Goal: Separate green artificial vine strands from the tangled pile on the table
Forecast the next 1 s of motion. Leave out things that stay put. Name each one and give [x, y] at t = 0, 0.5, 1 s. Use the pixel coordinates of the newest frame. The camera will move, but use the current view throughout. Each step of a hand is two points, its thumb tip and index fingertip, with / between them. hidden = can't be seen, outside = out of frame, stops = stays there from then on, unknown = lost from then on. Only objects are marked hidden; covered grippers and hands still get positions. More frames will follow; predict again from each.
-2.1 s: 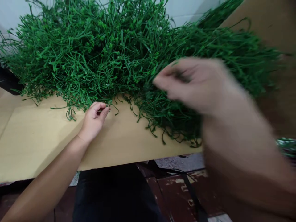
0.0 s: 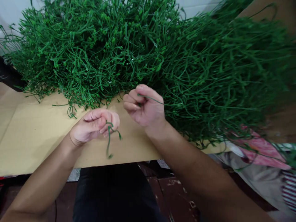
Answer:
green artificial vine strand: [148, 98] [146, 117] hidden
green artificial vine strand: [110, 131] [115, 117] [118, 116]
left hand: [105, 119]/[97, 130] [113, 111]/[109, 114] [121, 113]/[115, 116]
right hand: [133, 86]/[145, 98] [130, 96]/[143, 108] [133, 101]/[131, 92]

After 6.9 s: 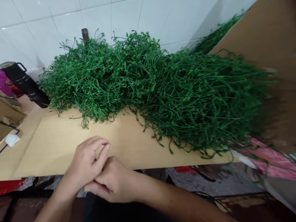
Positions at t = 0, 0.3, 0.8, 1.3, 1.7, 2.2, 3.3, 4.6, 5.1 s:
small bunch of green vine strands: [85, 118] [85, 118] [66, 130] [17, 149] [93, 134] [116, 135] [113, 132] [112, 134] [100, 131]
green artificial vine strand: hidden hidden hidden hidden hidden hidden hidden [117, 132] [114, 164]
left hand: [108, 147]/[112, 154] [89, 121]/[84, 115] [66, 132]/[64, 139] [8, 161]/outside [90, 140]/[92, 140] [103, 134]/[104, 131] [108, 126]/[106, 124] [108, 128]/[107, 131] [97, 122]/[97, 126]
right hand: [85, 197]/[97, 191] [89, 155]/[89, 146] [98, 118]/[95, 112] [100, 117]/[96, 111] [101, 131]/[99, 123] [120, 134]/[118, 132] [115, 135]/[116, 128] [118, 133]/[119, 135] [117, 162]/[120, 169]

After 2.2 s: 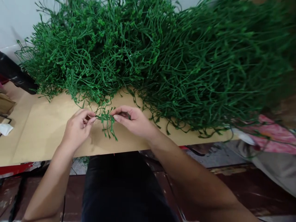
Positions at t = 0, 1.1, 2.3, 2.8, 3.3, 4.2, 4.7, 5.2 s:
small bunch of green vine strands: [105, 119] [102, 116] [102, 118] [90, 116] [98, 115] [97, 116] [89, 117] [98, 118]
green artificial vine strand: hidden hidden [109, 115] [104, 149] hidden hidden hidden hidden
left hand: [94, 119]/[96, 116] [99, 110]/[97, 108] [100, 112]/[100, 115] [89, 107]/[89, 111] [97, 106]/[94, 111] [101, 108]/[97, 116] [90, 105]/[88, 112] [99, 106]/[96, 113]
right hand: [112, 117]/[110, 116] [107, 119]/[108, 111] [110, 116]/[112, 119] [107, 146]/[111, 152] unknown

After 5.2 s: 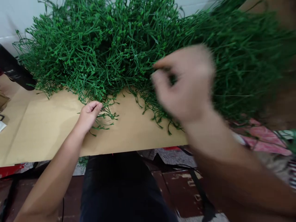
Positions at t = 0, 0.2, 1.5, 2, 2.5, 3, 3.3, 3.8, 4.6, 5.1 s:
small bunch of green vine strands: [105, 116] [102, 117] [100, 119] [101, 117] [88, 116] [101, 118] [98, 118] stops
green artificial vine strand: hidden hidden hidden [104, 109] [94, 148] hidden hidden hidden hidden hidden
left hand: [103, 104]/[100, 111] [103, 104]/[100, 111] [103, 104]/[97, 112] [101, 103]/[97, 111] [85, 100]/[84, 106] [103, 106]/[100, 108] [104, 106]/[100, 109] [105, 104]/[101, 108] [105, 106]/[102, 110] [101, 108]/[100, 111]
right hand: [135, 90]/[134, 86] [102, 111]/[106, 113] [100, 114]/[104, 113] [100, 106]/[111, 113] [104, 147]/[109, 159] [158, 70]/[154, 49] [101, 112]/[99, 110] [106, 108]/[110, 114] [101, 113]/[109, 114] [103, 117]/[111, 121]

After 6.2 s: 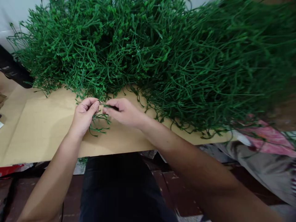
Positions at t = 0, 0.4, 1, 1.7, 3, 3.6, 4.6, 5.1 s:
small bunch of green vine strands: [99, 118] [89, 116] [103, 116] [99, 115] [104, 113] [104, 119] [102, 112] [104, 113]
green artificial vine strand: [108, 107] [102, 142] hidden hidden hidden hidden hidden hidden
left hand: [103, 102]/[99, 105] [88, 99]/[87, 103] [102, 103]/[101, 102] [96, 102]/[100, 101] [108, 110]/[106, 111] [107, 112]/[105, 114] [102, 105]/[100, 109] [105, 105]/[102, 108]
right hand: [102, 110]/[108, 116] [101, 144]/[105, 149] unknown

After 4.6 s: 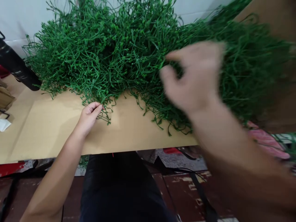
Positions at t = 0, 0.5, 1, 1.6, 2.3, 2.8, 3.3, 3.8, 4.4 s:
left hand: [105, 106]/[102, 110] [107, 106]/[104, 109] [108, 109]/[104, 114] [111, 112]/[102, 120] [106, 111]/[102, 119] [103, 107]/[99, 111] [107, 112]/[100, 112] [107, 112]/[102, 112] [108, 114]/[103, 113]
right hand: [143, 85]/[142, 77] [105, 108]/[109, 109] [106, 107]/[111, 111] [103, 108]/[109, 111] [106, 100]/[114, 105] [99, 113]/[104, 114] [101, 109]/[106, 114] [103, 106]/[109, 111] [104, 107]/[108, 111]

